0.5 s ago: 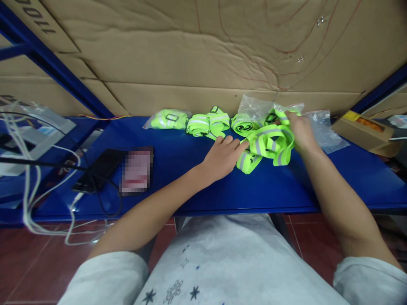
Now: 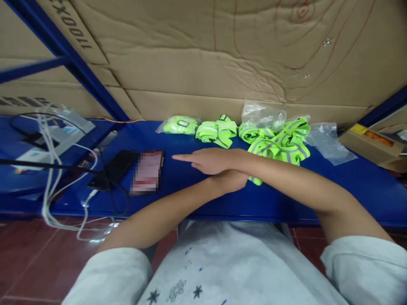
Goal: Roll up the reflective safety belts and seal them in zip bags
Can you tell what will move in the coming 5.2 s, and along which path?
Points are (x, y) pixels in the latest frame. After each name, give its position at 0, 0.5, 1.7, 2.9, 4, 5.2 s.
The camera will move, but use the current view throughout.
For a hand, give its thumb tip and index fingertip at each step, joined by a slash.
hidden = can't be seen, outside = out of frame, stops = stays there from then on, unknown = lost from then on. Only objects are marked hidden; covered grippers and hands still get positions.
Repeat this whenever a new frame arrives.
neon green reflective safety belt: (276, 149) (278, 147) (270, 155) (268, 160) (269, 162) (268, 168)
right hand: (194, 164)/(171, 158) (171, 161)/(147, 155) (252, 165)/(248, 160) (255, 167)/(251, 145) (252, 169)/(251, 147) (248, 166)/(246, 161)

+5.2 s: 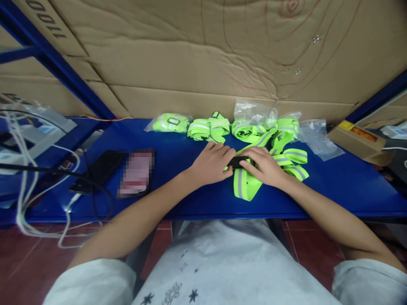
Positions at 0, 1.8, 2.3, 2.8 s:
neon green reflective safety belt: (261, 165) hidden (248, 146) (241, 151)

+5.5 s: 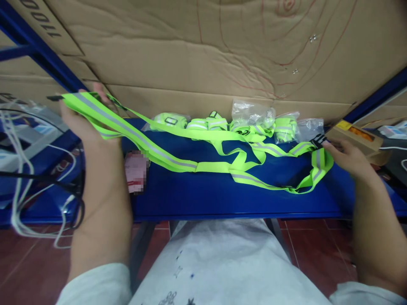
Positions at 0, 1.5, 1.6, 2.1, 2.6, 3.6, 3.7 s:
neon green reflective safety belt: (232, 159) (250, 154) (245, 156) (241, 165) (231, 160) (233, 167) (231, 170)
left hand: (60, 94)/(87, 94) (171, 105)/(167, 100) (217, 138)/(213, 128) (238, 165)/(236, 157) (233, 157)/(230, 151) (240, 180)/(241, 151) (240, 181)/(238, 163)
right hand: (321, 145)/(326, 140) (328, 130)/(336, 108) (291, 136)/(284, 114) (257, 154)/(243, 134) (232, 167)/(227, 140) (243, 176)/(245, 153) (239, 186)/(246, 158)

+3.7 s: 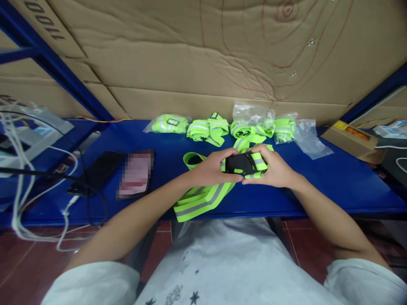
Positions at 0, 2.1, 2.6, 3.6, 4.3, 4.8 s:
neon green reflective safety belt: (234, 169) (236, 164) (233, 171) (245, 164) stops
left hand: (243, 180)/(241, 162) (249, 166)/(243, 152) (249, 174)/(250, 160) (254, 187)/(259, 179) (244, 183)/(246, 174) (243, 190)/(243, 177)
right hand: (243, 185)/(249, 158) (253, 155)/(236, 157) (243, 166)/(243, 138) (258, 143)/(255, 149) (254, 153)/(252, 151) (252, 161)/(257, 154)

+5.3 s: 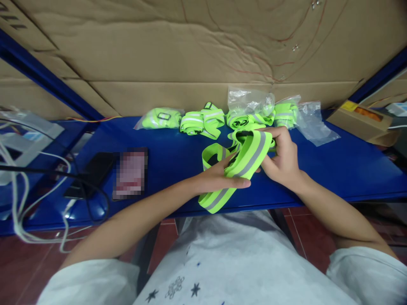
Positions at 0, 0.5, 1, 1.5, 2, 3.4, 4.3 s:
neon green reflective safety belt: (243, 158) (240, 159) (234, 161) (234, 160) (241, 158) stops
left hand: (253, 186)/(252, 167) (254, 185)/(252, 184) (247, 179)/(243, 182) (250, 179)/(247, 181) (247, 186)/(255, 179) (242, 172)/(237, 174) (254, 182)/(250, 180)
right hand: (254, 148)/(256, 138) (251, 141)/(253, 140) (241, 155)/(234, 145) (233, 175)/(229, 155) (245, 147)/(247, 151) (243, 153)/(242, 149) (243, 149)/(242, 145)

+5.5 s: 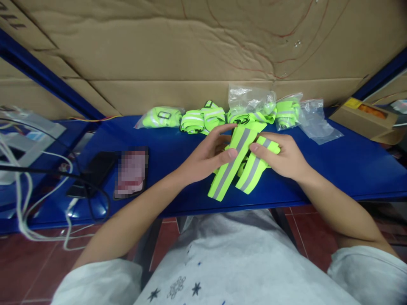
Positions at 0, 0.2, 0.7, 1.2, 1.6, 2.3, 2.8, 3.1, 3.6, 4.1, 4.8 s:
neon green reflective safety belt: (242, 157) (241, 160) (239, 162) (236, 162) (240, 158) (243, 157) (237, 165) (234, 163) (235, 163) (248, 148) (261, 159)
left hand: (243, 154)/(240, 132) (243, 155)/(240, 133) (250, 164)/(240, 138) (248, 165)/(239, 134) (254, 173)/(246, 153) (250, 186)/(248, 191) (249, 185)/(247, 191) (249, 180)/(245, 184) (250, 184)/(252, 183) (243, 175)/(237, 167) (231, 152)/(250, 178)
right hand: (247, 148)/(259, 157) (244, 147)/(243, 142) (243, 152)/(245, 132) (235, 157)/(236, 139) (246, 151)/(247, 143) (247, 142)/(247, 145) (239, 147)/(234, 145) (233, 180)/(227, 148) (233, 167)/(230, 147) (260, 132)/(249, 137) (295, 100)/(273, 104)

